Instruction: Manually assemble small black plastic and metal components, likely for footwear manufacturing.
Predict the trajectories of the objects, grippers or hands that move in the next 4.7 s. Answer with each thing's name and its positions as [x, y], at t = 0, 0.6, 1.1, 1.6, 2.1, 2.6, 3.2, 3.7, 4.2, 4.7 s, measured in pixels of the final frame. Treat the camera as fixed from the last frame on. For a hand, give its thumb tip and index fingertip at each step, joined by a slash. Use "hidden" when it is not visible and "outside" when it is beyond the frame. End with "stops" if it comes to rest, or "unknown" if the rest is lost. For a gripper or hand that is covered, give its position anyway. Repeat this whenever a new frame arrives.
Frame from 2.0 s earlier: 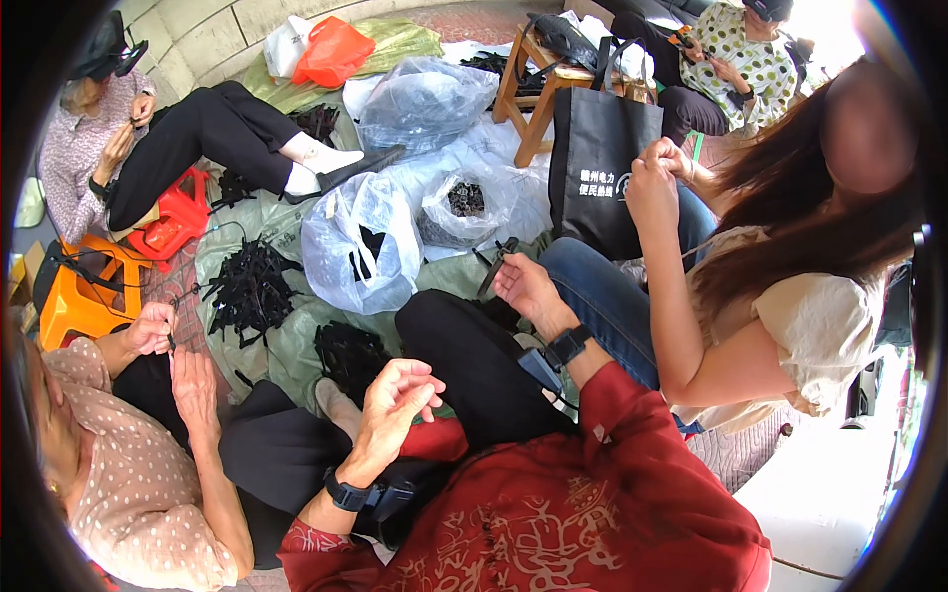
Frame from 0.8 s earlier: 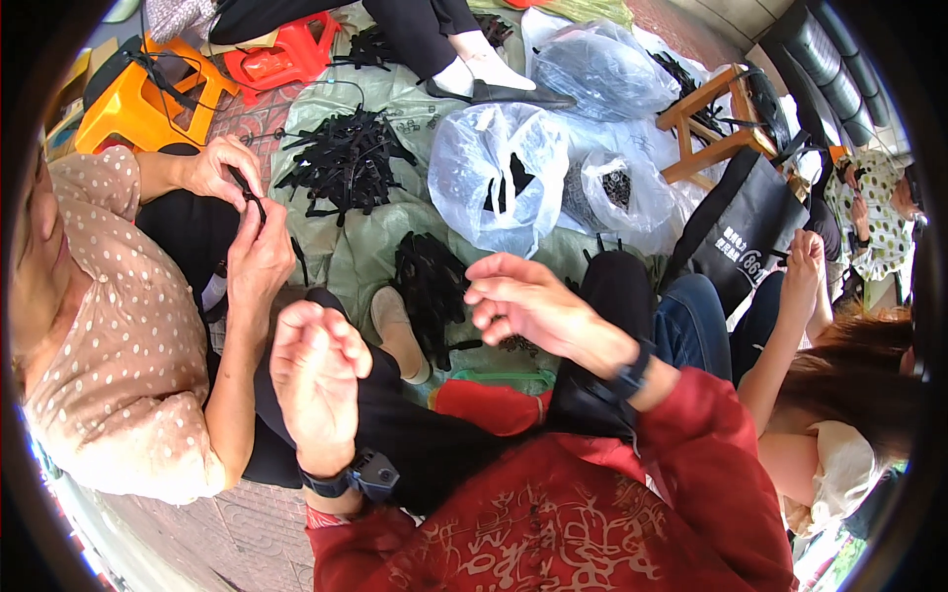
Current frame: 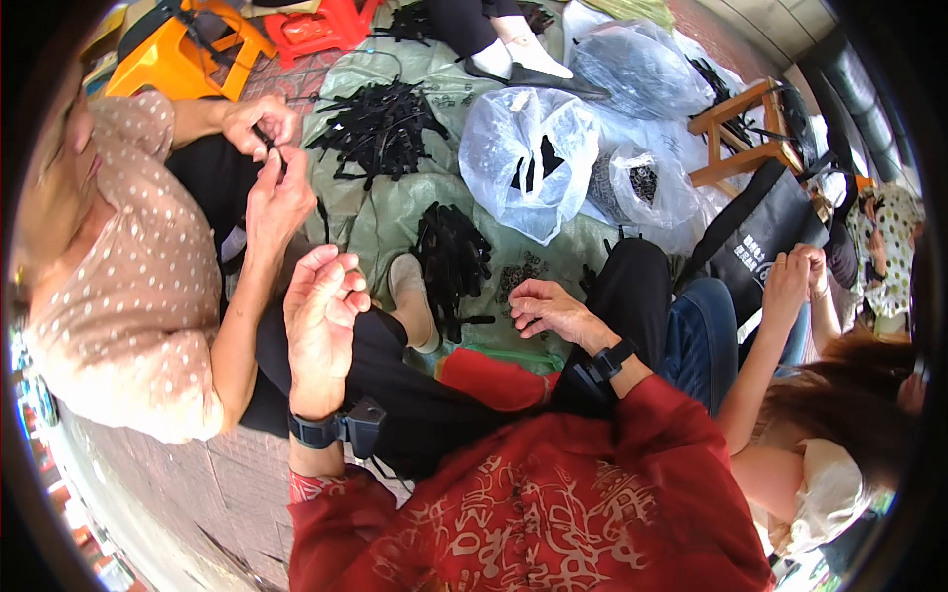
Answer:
flat black strip: hidden hidden hidden hidden hidden hidden [481, 275] [561, 334] [579, 343] [611, 295]
left hand: [335, 270]/[337, 249] [264, 510]/[257, 494] [285, 502]/[284, 473] [592, 232]/[600, 203] [453, 261]/[438, 243] [456, 269]/[433, 252] [485, 249]/[487, 250] [548, 331]/[561, 341] [566, 360]/[578, 357] [567, 318]/[572, 304]
right hand: [516, 303]/[512, 303] [555, 310]/[546, 304] [697, 501]/[660, 460] [591, 462]/[574, 438] [597, 455]/[590, 431] [587, 439]/[585, 417] [604, 443]/[592, 413] [573, 323]/[561, 333] [600, 317]/[580, 328] [627, 269]/[610, 282]

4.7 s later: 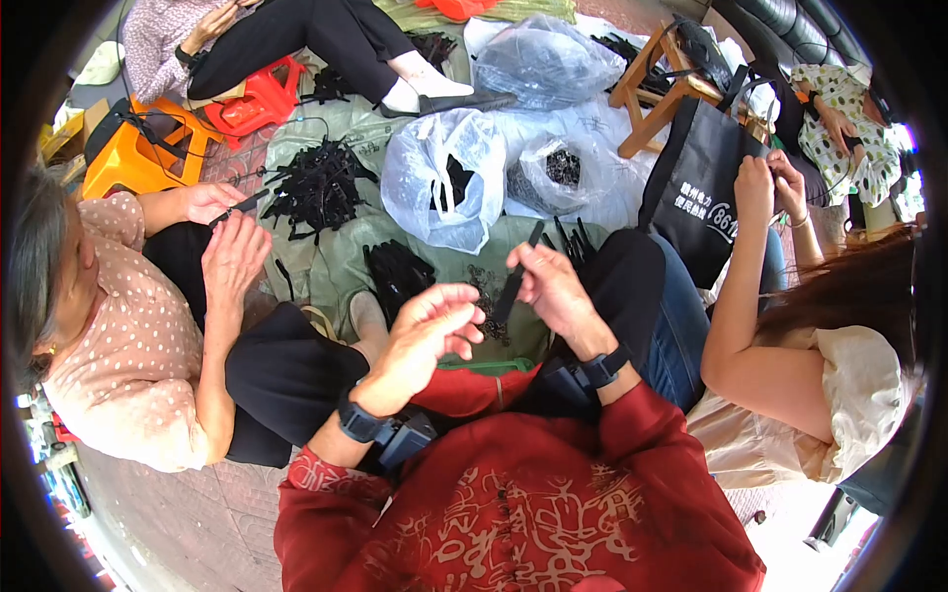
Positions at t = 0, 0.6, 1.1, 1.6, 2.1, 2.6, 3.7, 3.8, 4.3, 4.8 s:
flat black strip: [517, 275] [615, 360] [609, 377] [554, 302] [522, 291] [490, 232] [590, 291] [597, 297] [535, 371] [542, 350]
left hand: [465, 306]/[474, 294] [473, 337]/[468, 320] [484, 333]/[469, 315] [529, 289]/[532, 291] [514, 284]/[527, 290] [479, 250]/[492, 250] [549, 291]/[552, 284] [533, 275]/[535, 272] [465, 317]/[455, 293] [457, 315]/[455, 297]
right hand: [525, 246]/[513, 263] [625, 347]/[604, 366] [614, 362]/[599, 384] [552, 290]/[540, 306] [529, 263]/[520, 271] [526, 231]/[502, 244] [592, 235]/[585, 270] [601, 243]/[594, 277] [529, 345]/[520, 374] [541, 329]/[530, 359]

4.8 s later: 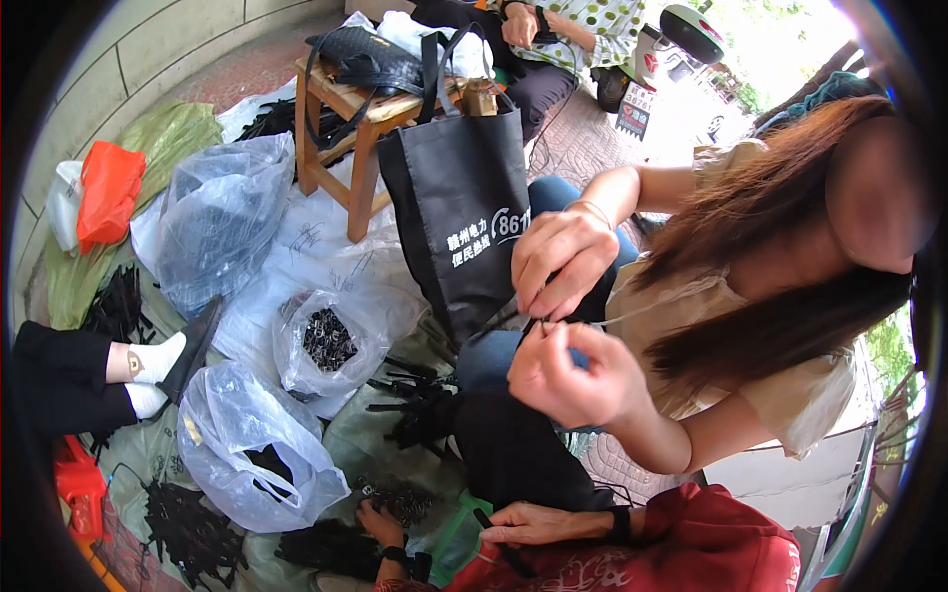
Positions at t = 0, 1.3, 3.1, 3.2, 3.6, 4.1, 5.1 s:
flat black strip: [502, 542] [471, 583] outside outside [470, 590] [457, 585] outside
small metal clip: hidden outside hidden hidden [457, 576] [471, 552] [442, 573]
left hand: [386, 508]/[368, 498] outside/[405, 591] outside/[426, 579] outside/[424, 580] [468, 589]/[451, 565] [458, 589]/[431, 572] outside/[451, 591]
right hand: [485, 536]/[500, 551] [490, 564]/[468, 569] outside/[448, 591] outside [476, 587]/[471, 579] [477, 552]/[466, 543] [453, 572]/[432, 564]

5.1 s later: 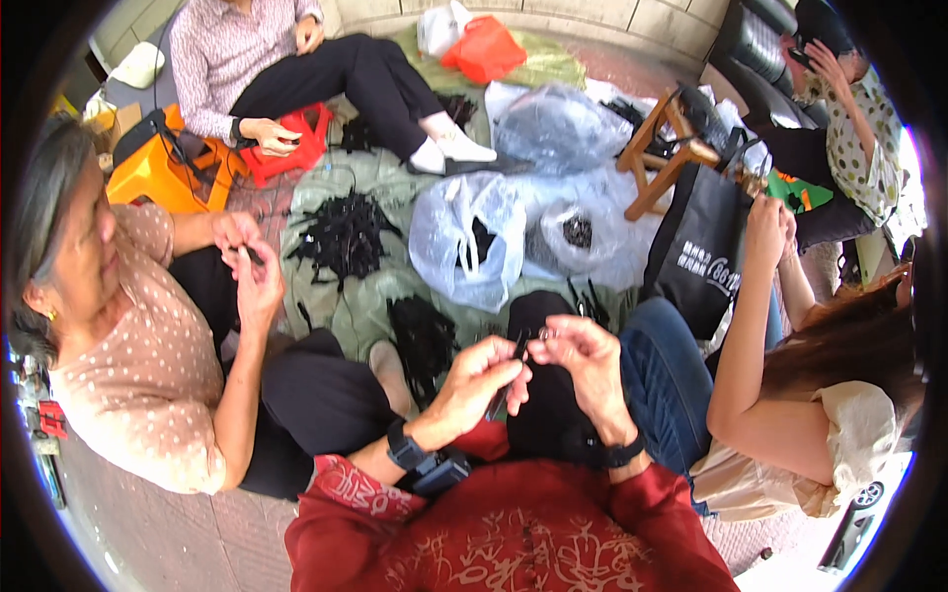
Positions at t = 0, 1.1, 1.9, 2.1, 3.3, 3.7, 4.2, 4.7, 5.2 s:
flat black strip: [508, 373] [505, 364] [514, 380] [520, 380] [526, 385] [538, 382] [544, 378] [532, 379] [532, 374]
small metal clip: [544, 336] [517, 347] [525, 368] [532, 368] [528, 376] [546, 376] [542, 373] stops
left hand: [516, 364]/[523, 362] [504, 364]/[510, 364] [514, 384]/[529, 367] [516, 392]/[533, 373] [507, 385]/[515, 378] [525, 385]/[526, 386] [526, 390]/[524, 394] [519, 383]/[523, 381] [518, 376]/[512, 378]
right hand: [550, 342]/[549, 322] [531, 345]/[522, 330] [539, 364]/[531, 351] [549, 363]/[541, 349] [538, 384]/[529, 367] [545, 387]/[541, 372] [538, 391]/[531, 376] stops

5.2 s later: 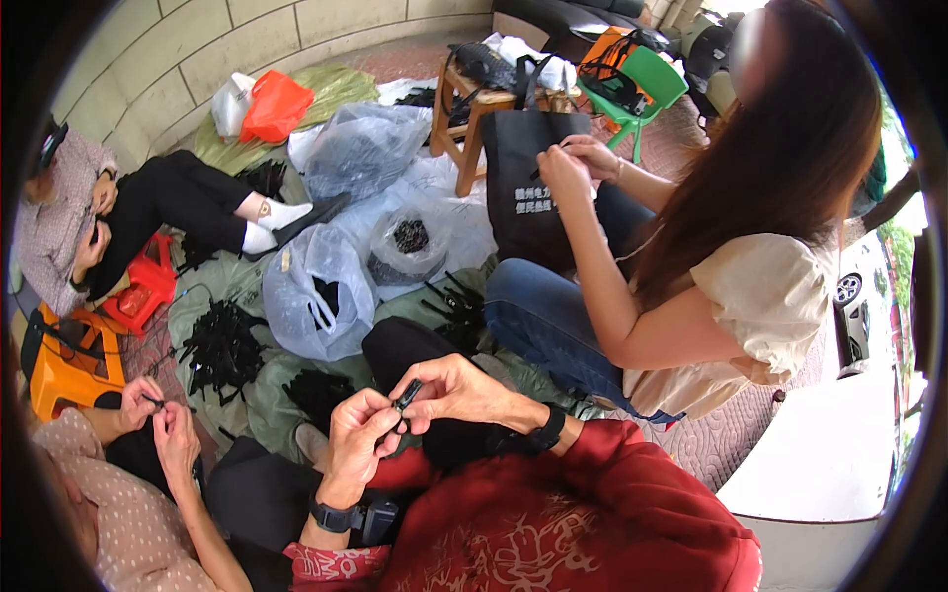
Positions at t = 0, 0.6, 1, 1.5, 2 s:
left hand: [393, 410]/[389, 414] [401, 409]/[393, 378] [399, 409]/[391, 384] [392, 402]/[373, 391] [400, 411]/[393, 390]
right hand: [409, 414]/[396, 403] [416, 396]/[409, 387] [414, 400]/[403, 384] [416, 406]/[402, 391] [413, 406]/[397, 396]

